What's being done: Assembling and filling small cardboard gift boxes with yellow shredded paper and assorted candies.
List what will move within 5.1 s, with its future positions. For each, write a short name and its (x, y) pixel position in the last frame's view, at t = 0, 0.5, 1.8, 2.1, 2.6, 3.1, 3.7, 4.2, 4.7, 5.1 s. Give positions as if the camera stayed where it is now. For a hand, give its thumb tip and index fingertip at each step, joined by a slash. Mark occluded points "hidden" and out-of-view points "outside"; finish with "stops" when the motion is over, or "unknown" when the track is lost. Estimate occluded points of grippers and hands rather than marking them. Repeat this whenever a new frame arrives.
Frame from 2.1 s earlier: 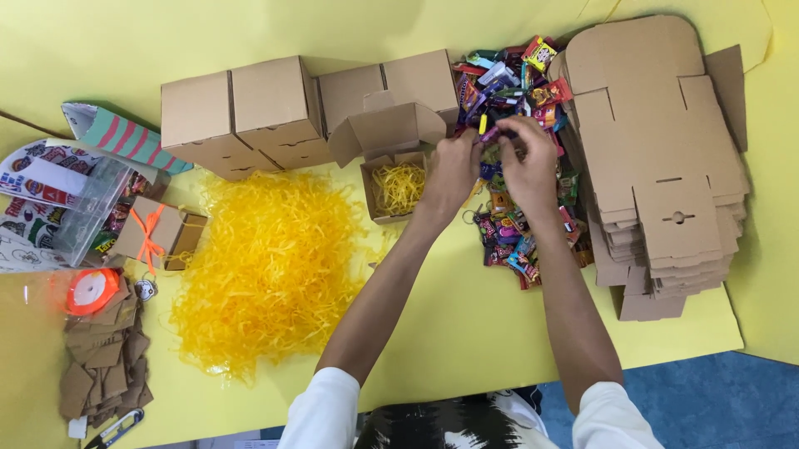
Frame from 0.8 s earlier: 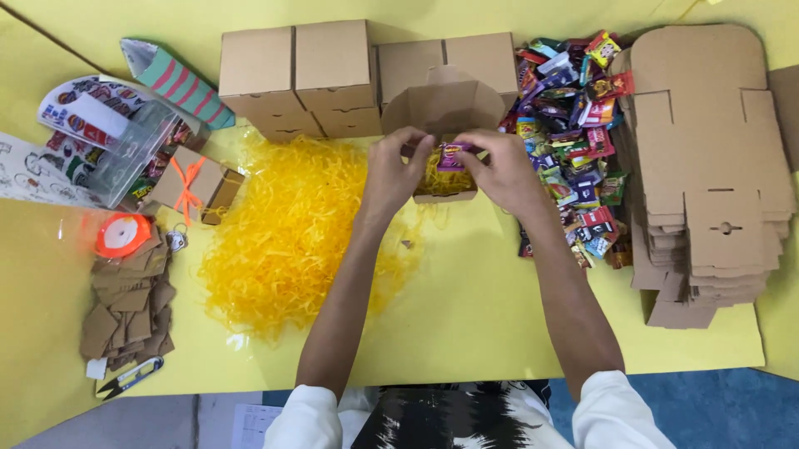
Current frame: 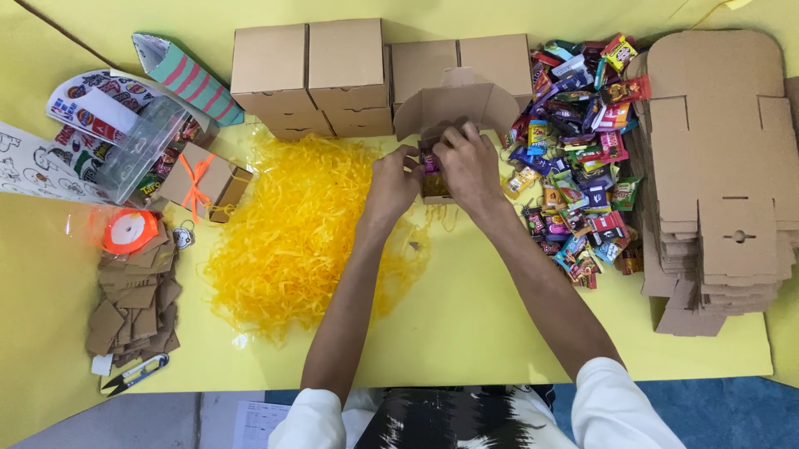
blue and yellow candy packet: (537, 135) (537, 135) (555, 136) (556, 141) (498, 132) (452, 137) (455, 162) stops
left hand: (421, 168)/(420, 153) (420, 165)/(417, 151) (557, 146)/(542, 152) (559, 139)/(553, 129) (498, 143)/(484, 127) (453, 147)/(454, 131) (423, 163)/(422, 145) (434, 167)/(423, 148) (437, 167)/(421, 150) (442, 157)/(431, 148)
right hand: (438, 156)/(439, 154) (440, 152)/(444, 146) (557, 144)/(552, 142) (568, 152)/(560, 143) (511, 139)/(509, 115) (461, 135)/(449, 126) (463, 152)/(458, 154) (458, 155)/(457, 159) (459, 152)/(456, 149) (537, 120)/(528, 119)

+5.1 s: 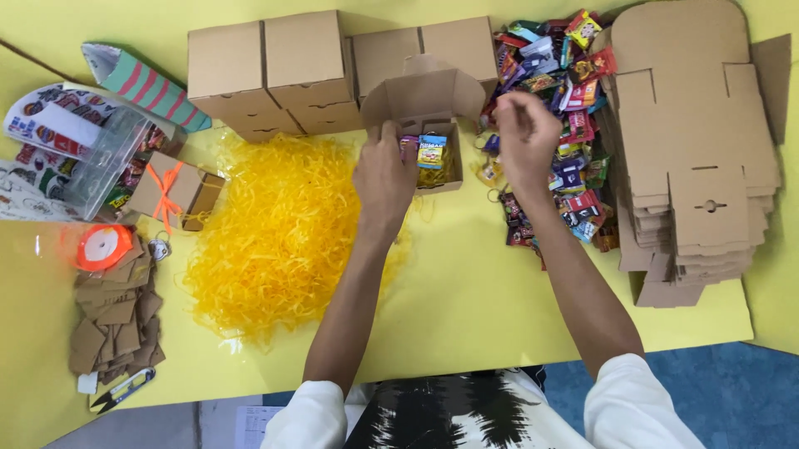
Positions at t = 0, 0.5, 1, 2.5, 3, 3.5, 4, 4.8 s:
green and brown candy packet: hidden hidden hidden (417, 130) (409, 174) stops
left hand: (412, 147)/(400, 138) (513, 131)/(517, 124) (497, 134)/(501, 128) (409, 145)/(406, 121) (387, 164)/(388, 145) (390, 143)/(394, 134) (479, 136)/(485, 129) (519, 117)/(515, 124)
right hand: (502, 102)/(493, 102) (580, 82)/(571, 69) (516, 110)/(522, 89) (420, 126)/(411, 116) (412, 171)/(406, 167) (412, 153)/(412, 155) (521, 88)/(508, 102) (567, 84)/(551, 101)

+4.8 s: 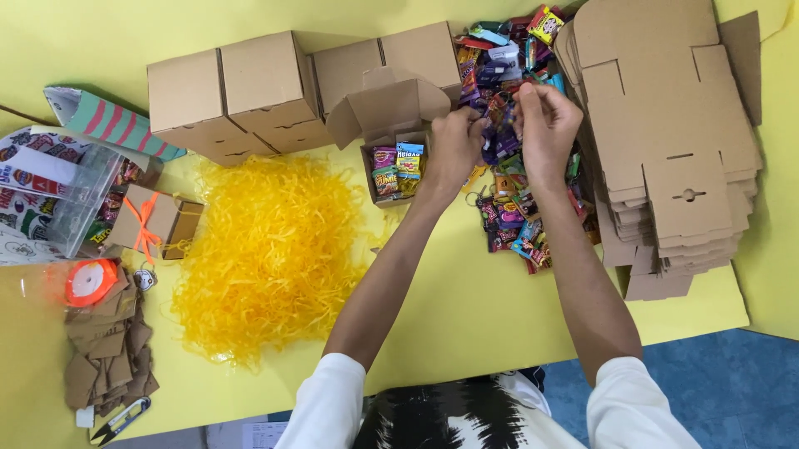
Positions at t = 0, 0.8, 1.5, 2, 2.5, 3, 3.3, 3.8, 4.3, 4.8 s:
dark red and purple candy packet: (503, 110) (409, 143) (399, 175) (404, 175) (393, 163) (397, 169) (407, 174) stops
left hand: (484, 120)/(482, 126) (404, 158)/(404, 148) (366, 171)/(349, 164) (377, 172)/(363, 164) (408, 169)/(396, 151) (396, 170)/(390, 153) (411, 179)/(404, 169) (358, 161)/(334, 151) (370, 162)/(351, 144) (342, 163)/(367, 149)
right hand: (524, 85)/(512, 102) (413, 131)/(407, 130) (403, 166)/(397, 161) (408, 165)/(406, 163) (407, 148)/(403, 149) (420, 138)/(412, 137) (419, 157)/(413, 157) (443, 133)/(442, 127) (428, 134)/(424, 119) (455, 134)/(440, 137)

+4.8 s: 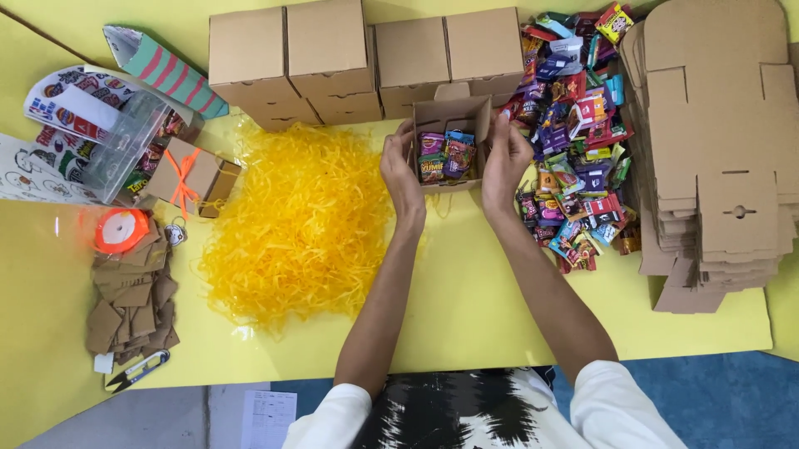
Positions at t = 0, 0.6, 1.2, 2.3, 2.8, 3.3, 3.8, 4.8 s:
small cardboard gift box: (448, 148) (445, 150) (434, 153) (435, 144) stops
left hand: (398, 139)/(424, 128) (405, 144)/(413, 116) (394, 134)/(407, 128) (420, 140)/(413, 105) (412, 134)/(409, 106) (418, 137)/(415, 109) (415, 138)/(415, 114) (417, 137)/(416, 116)
right hand: (507, 125)/(490, 126) (498, 116)/(471, 110) (489, 139)/(448, 112) (443, 148)/(447, 102) (440, 151)/(442, 111) (440, 148)/(443, 115) (437, 145)/(441, 122) (437, 145)/(441, 128)

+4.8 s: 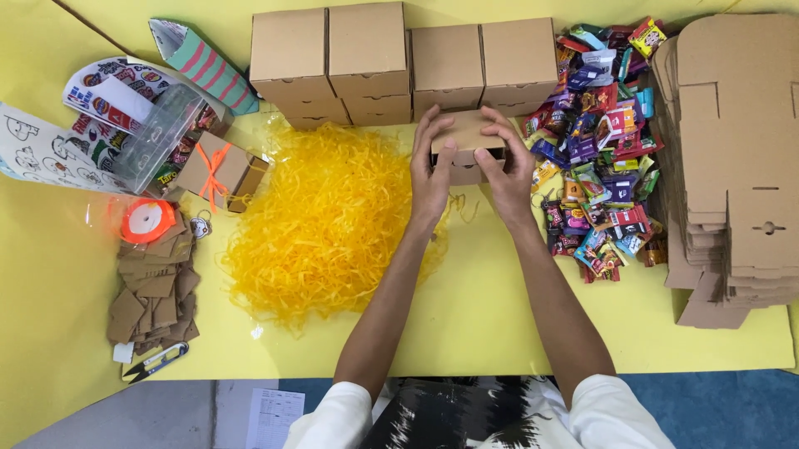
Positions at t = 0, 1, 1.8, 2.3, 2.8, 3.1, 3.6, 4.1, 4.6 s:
small cardboard gift box: (467, 146) (472, 144) (469, 107) (450, 53) (452, 45) (455, 46) (458, 48) (454, 41) (454, 41)
left hand: (453, 140)/(453, 120) (458, 145)/(456, 118) (470, 122)/(453, 82) (271, 67)/(221, 65) (297, 68)/(249, 65) (273, 69)/(267, 68) (234, 60)/(260, 68) (402, 127)/(404, 156) (574, 144)/(587, 135)
right hand: (474, 149)/(478, 132) (488, 150)/(485, 130) (472, 133)/(475, 108) (452, 66)/(453, 41) (450, 56)/(476, 14) (453, 57)/(488, 13) (464, 64)/(493, 11) (566, 75)/(551, 88) (599, 88)/(590, 99)

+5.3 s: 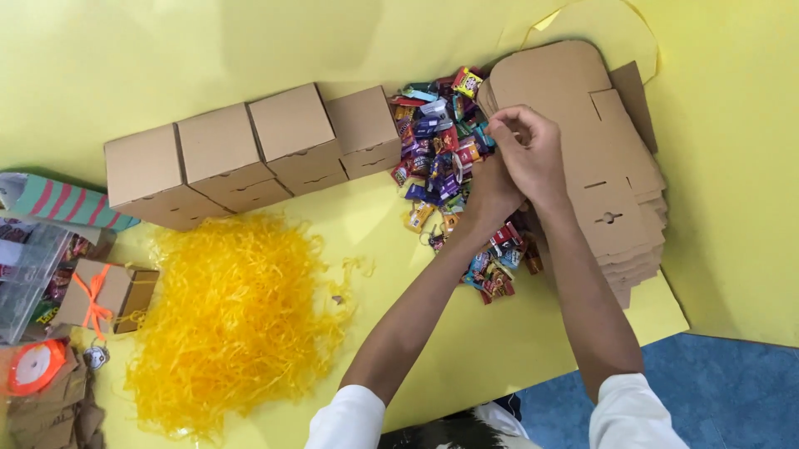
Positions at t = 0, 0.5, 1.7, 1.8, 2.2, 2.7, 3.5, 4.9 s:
flat cardboard box blank: (572, 140) (556, 140) (388, 196) (381, 199) (384, 199) (383, 201) (369, 205) (351, 224)
left hand: (527, 176)/(525, 172) (519, 177)/(509, 165) (313, 225)/(294, 189) (310, 230)/(289, 195) (327, 232)/(306, 209) (328, 239)/(311, 235) (310, 244)/(315, 230) (289, 218)/(292, 210)
right hand: (493, 124)/(487, 121) (508, 127)/(503, 122) (429, 170)/(428, 159) (421, 180)/(416, 172) (401, 197)/(403, 178) (450, 201)/(409, 208) (365, 213)/(353, 207) (364, 194)/(363, 201)

